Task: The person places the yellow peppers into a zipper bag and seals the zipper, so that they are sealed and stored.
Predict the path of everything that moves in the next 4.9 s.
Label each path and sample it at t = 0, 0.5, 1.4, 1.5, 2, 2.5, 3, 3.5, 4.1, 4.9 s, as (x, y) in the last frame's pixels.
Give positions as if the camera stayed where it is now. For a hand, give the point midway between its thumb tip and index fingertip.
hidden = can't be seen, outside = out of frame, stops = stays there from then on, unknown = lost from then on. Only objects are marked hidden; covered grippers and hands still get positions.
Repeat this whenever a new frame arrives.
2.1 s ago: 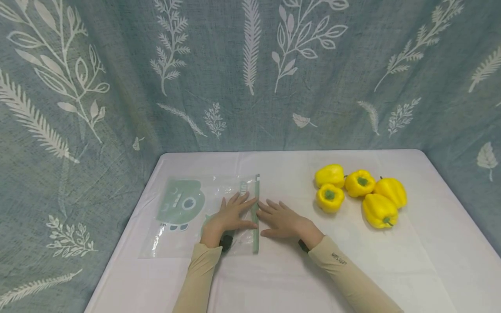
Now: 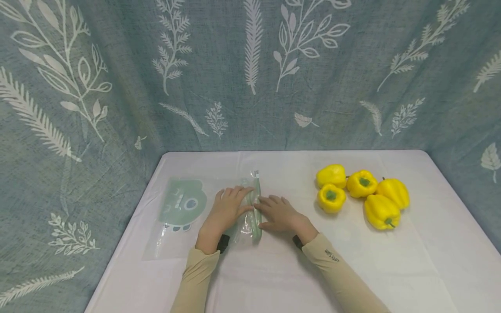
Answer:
right hand: (247, 213) (247, 212) (247, 213) (248, 213) (251, 214) (254, 211) (267, 204) (281, 199) (312, 191) (348, 198)

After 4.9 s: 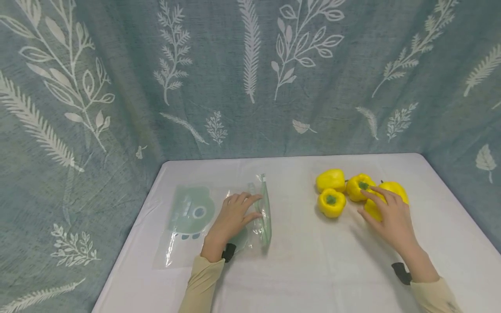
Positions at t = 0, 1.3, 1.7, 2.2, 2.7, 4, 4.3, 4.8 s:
yellow bell pepper: (379, 212) (381, 215) (381, 214) (377, 212) (370, 203) (328, 197) (320, 195) (308, 196)
right hand: (348, 202) (367, 211) (367, 210) (365, 208) (360, 202) (318, 195) (309, 194) (298, 195)

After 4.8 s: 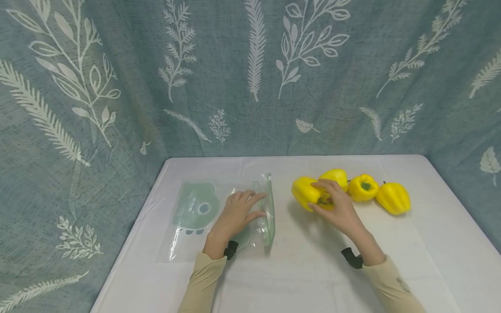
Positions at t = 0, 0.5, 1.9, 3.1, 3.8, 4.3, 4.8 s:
yellow bell pepper: (310, 195) (295, 200) (277, 204) (269, 203) (264, 203) stops
right hand: (299, 194) (284, 199) (271, 201) (270, 200) (267, 201) stops

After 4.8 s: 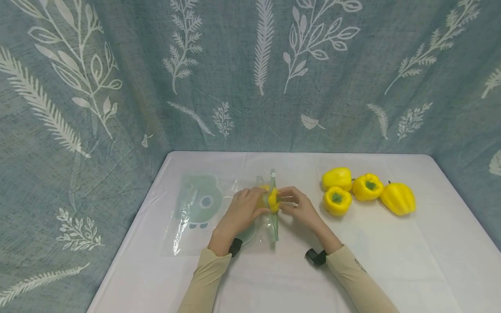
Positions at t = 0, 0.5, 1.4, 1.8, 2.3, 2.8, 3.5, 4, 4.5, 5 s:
right hand: (269, 197) (267, 199) (268, 196) (275, 195) (284, 195) (298, 194) (333, 186) (356, 182) (374, 183) (383, 189)

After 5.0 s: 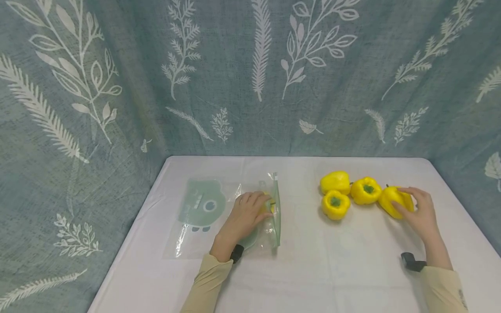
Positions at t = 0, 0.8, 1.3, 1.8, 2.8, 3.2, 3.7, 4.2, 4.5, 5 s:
yellow bell pepper: (396, 202) (398, 200) (403, 195) (400, 187) (356, 193) (339, 198) (320, 206) (302, 216) (296, 218) (291, 221)
right hand: (382, 194) (385, 194) (392, 188) (389, 182) (343, 191) (326, 194) (306, 204) (289, 215) (283, 217) (278, 217)

